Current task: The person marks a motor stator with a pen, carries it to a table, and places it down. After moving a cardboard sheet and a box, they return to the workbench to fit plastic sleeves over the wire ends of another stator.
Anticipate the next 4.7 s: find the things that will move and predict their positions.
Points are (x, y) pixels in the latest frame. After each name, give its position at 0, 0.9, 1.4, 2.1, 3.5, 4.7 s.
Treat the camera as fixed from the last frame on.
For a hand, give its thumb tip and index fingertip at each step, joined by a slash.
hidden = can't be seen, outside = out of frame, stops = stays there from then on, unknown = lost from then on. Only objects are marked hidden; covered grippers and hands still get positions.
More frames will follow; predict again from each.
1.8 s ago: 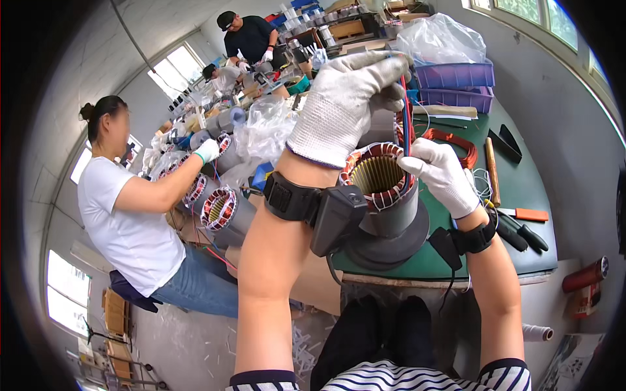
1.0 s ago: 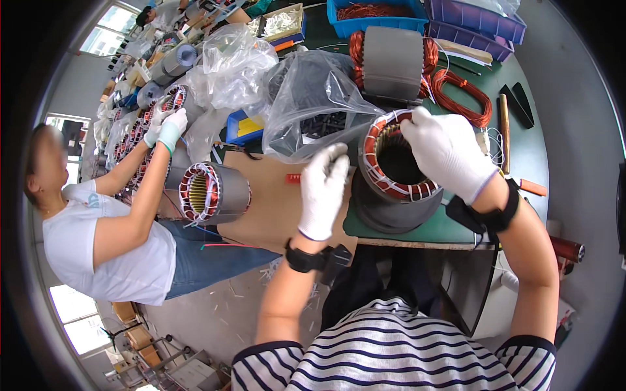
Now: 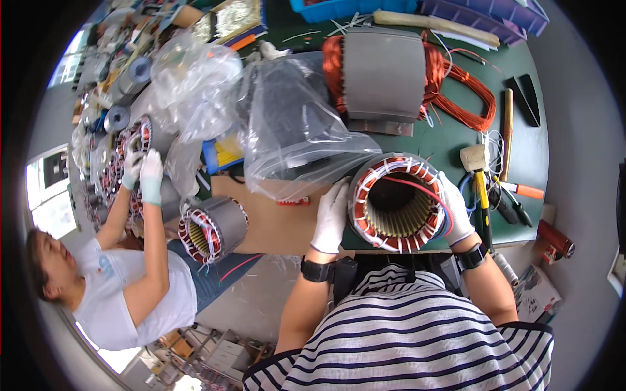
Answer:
clear plastic bag of black sleeves: (293, 122) (306, 117) (299, 128) (292, 127) stops
crumpled clear plastic bag: (194, 78) (194, 78) (194, 78) (244, 31) (185, 46) (195, 72)
small red-handled tool: hidden hidden hidden hidden (219, 52) (278, 58)
left hand: (345, 187)/(352, 179) (296, 84)/(273, 71) (306, 102)/(290, 91) (276, 35)/(278, 34) (213, 67)/(203, 66) (180, 64)/(179, 68)
right hand: (430, 184)/(424, 173) (477, 207)/(462, 205) (424, 199)/(438, 168) (445, 198)/(451, 171) (454, 188)/(462, 163) (439, 204)/(445, 175)

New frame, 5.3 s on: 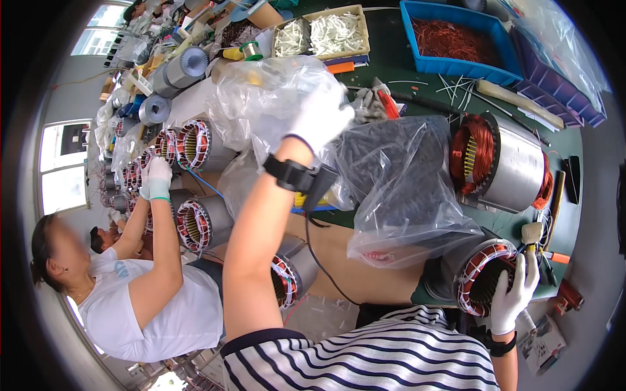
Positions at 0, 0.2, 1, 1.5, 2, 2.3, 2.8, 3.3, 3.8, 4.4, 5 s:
clear plastic bag of black sleeves: (401, 186) (401, 186) (420, 134) (415, 235) (392, 226) (402, 192) (416, 182) (382, 221) stops
clear plastic bag with whitish contents: (274, 142) (274, 142) (288, 159) (313, 127) (297, 105) (350, 110) stops
blue and grey marker pen: hidden hidden hidden hidden (317, 183) (313, 161) (309, 134) (406, 294) (493, 292) (492, 236) (527, 289)
blue marker cap: hidden hidden hidden hidden (296, 188) (312, 218) (339, 266) (362, 307) (399, 334) (382, 310) (406, 297)
left hand: (346, 106)/(333, 85) (386, 143)/(362, 114) (351, 189)/(345, 177) (267, 139)/(266, 130) (245, 88)/(228, 83) (310, 175)/(306, 173) (317, 130)/(309, 126) (373, 314)/(366, 302) (401, 333)/(396, 328) (385, 315)/(381, 304) (415, 305)/(411, 290)
right hand: (509, 277)/(521, 256) (472, 290)/(482, 258) (478, 135)/(460, 107) (435, 273)/(423, 263) (422, 284)/(410, 266) (437, 203)/(426, 190) (440, 199)/(429, 180) (451, 280)/(415, 258) (513, 308)/(497, 302) (502, 241)/(502, 237) (533, 294)/(534, 289)

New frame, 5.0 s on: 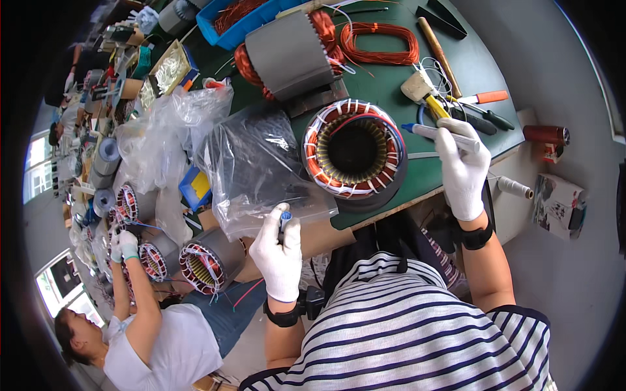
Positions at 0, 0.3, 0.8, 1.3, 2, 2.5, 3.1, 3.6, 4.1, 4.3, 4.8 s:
copper-wound stator with white lacing: (354, 152) (354, 152) (354, 152) (354, 152) (377, 142) (387, 107) (376, 152) (285, 269) (290, 347) (298, 364) (277, 382)
blue and grey marker pen: (438, 135) (430, 133) (457, 158) (426, 200) hidden hidden hidden hidden hidden hidden hidden
blue marker cap: (286, 219) (289, 219) (332, 206) (375, 214) hidden hidden hidden hidden hidden hidden hidden
left hand: (293, 221)/(283, 209) (294, 217)/(286, 205) (337, 210)/(328, 191) (376, 220)/(371, 201) (326, 176)/(328, 175) (319, 140)/(334, 139) (316, 227)/(326, 219) (278, 320)/(276, 316) (297, 371)/(294, 367) (306, 382)/(304, 378) outside
right hand: (439, 132)/(439, 126) (427, 129)/(430, 120) (465, 151)/(457, 144) (440, 192)/(425, 185) (424, 142)/(412, 124) (416, 102)/(403, 107) (397, 116)/(391, 127) (254, 252)/(259, 260) (275, 344)/(282, 347) (280, 362)/(286, 364) (264, 377)/(268, 378)

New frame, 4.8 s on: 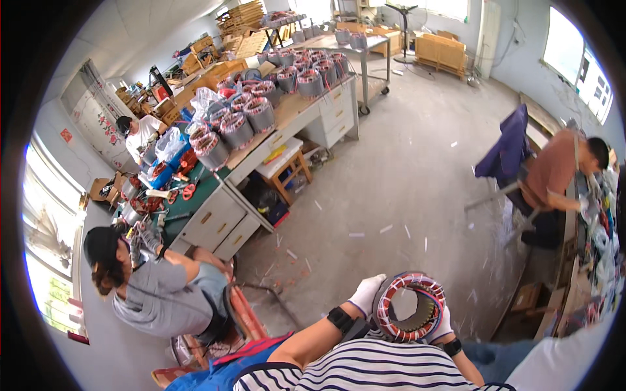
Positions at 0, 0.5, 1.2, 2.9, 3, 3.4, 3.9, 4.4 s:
copper-wound stator with white lacing: (409, 307) (415, 172) (415, 83) (367, 42) stops
left hand: (385, 276)/(391, 282) (392, 153)/(397, 156) (400, 81)/(404, 81) (366, 50)/(364, 53) (366, 51)/(364, 54) (381, 47)/(380, 49) (370, 48)/(365, 48) (363, 46)/(361, 47)
right hand: (434, 302)/(425, 298) (435, 170)/(427, 168) (427, 86)/(423, 86) (365, 46)/(365, 47) (365, 46)/(365, 48) (381, 39)/(379, 41) (382, 39)/(380, 39) (365, 43)/(363, 44)

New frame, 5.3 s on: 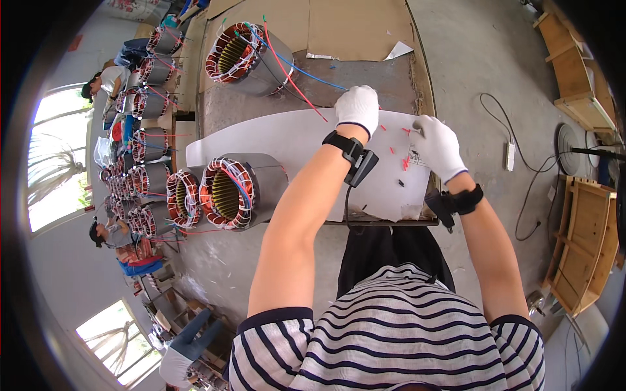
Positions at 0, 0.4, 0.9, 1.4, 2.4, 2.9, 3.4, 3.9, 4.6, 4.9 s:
bunch of small red and black sleeve scraps: (401, 154) (401, 154) (401, 154) (401, 154) (404, 171) (402, 187) (408, 208) (434, 209) (427, 232) (419, 221)
left hand: (366, 102)/(362, 99) (377, 103)/(377, 105) (363, 119)/(363, 112) (363, 99)/(361, 98) (407, 177)/(412, 153) (397, 193)/(381, 173) (448, 193)/(445, 188) (341, 188)/(332, 174) (319, 143)/(315, 133) (335, 175)/(319, 159)
right hand: (417, 133)/(418, 128) (409, 132)/(409, 124) (424, 117)/(422, 114) (430, 128)/(428, 125) (429, 133)/(430, 129) (428, 176)/(420, 178) (441, 193)/(428, 186) (433, 192)/(422, 195) (426, 211)/(413, 219) (418, 201)/(406, 207)

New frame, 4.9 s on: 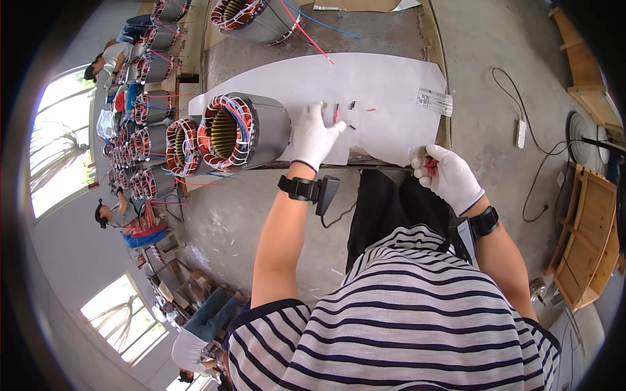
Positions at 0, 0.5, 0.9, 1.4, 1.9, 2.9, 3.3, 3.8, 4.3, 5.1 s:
bunch of small red and black sleeve scraps: (430, 166) (420, 153) (419, 149) (438, 154) (418, 153) (427, 152) (423, 173) hidden hidden hidden
left hand: (342, 120)/(326, 104) (374, 112)/(367, 102) (369, 107)/(365, 106) (337, 108)/(333, 98) (342, 103)/(344, 103) (378, 133)/(372, 122) (390, 143)/(388, 139) (403, 162)/(405, 153) (444, 170)/(436, 162) (308, 179)/(312, 167)
right hand: (428, 148)/(416, 154) (418, 135)/(406, 141) (419, 129)/(404, 135) (440, 133)/(429, 143) (419, 132)/(409, 142) (430, 136)/(417, 135) (422, 159)/(411, 159) (436, 187)/(423, 185) (426, 179)/(421, 173) (421, 176)/(411, 194)

